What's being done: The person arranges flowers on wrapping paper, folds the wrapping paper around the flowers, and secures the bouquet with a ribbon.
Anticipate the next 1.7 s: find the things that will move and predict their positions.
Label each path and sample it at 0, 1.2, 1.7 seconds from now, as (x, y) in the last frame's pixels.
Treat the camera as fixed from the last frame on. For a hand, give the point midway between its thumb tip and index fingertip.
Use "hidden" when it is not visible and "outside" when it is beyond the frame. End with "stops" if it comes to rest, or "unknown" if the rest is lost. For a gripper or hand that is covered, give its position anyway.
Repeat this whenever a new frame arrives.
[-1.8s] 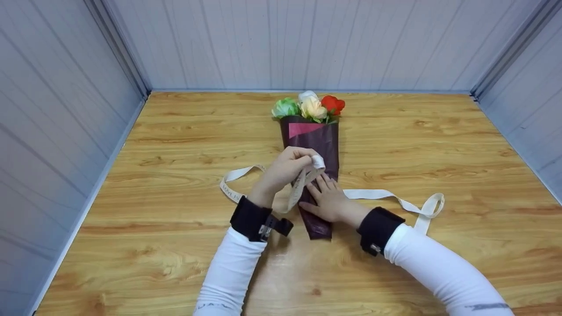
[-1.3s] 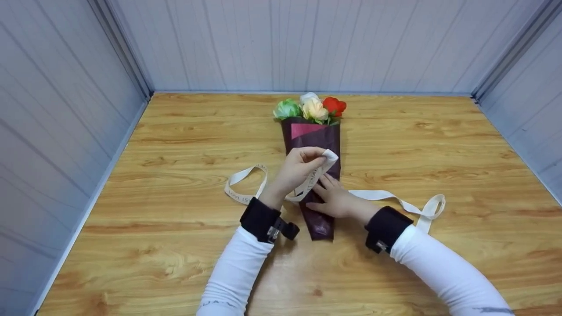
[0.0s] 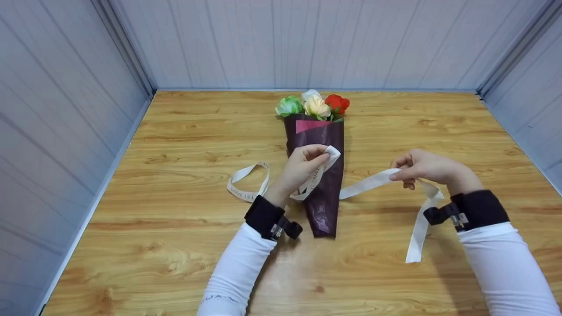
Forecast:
white printed ribbon: (314, 183) (327, 180) (329, 176)
left hand: (328, 153) (337, 168) (334, 167)
right hand: (388, 178) (330, 150) (315, 123)

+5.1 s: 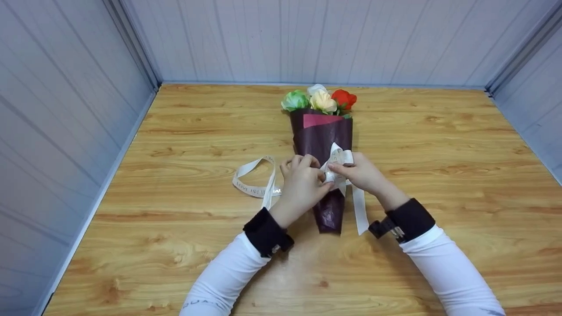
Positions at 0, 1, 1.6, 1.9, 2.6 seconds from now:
white printed ribbon: (337, 176) (340, 167) stops
left hand: (327, 183) (312, 161) (305, 157) (302, 157) (294, 156)
right hand: (327, 165) (345, 152) (345, 160) (357, 152) (385, 156)

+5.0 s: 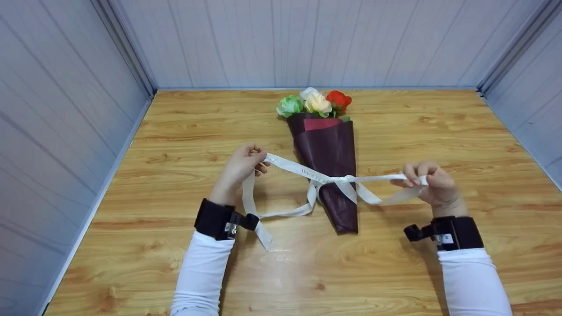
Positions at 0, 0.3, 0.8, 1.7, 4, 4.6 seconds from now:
left hand: (264, 152) (268, 154) (269, 157) (267, 156) (257, 147) (253, 148)
right hand: (424, 183) (395, 190) (385, 173) (404, 189) (372, 170) (367, 193)

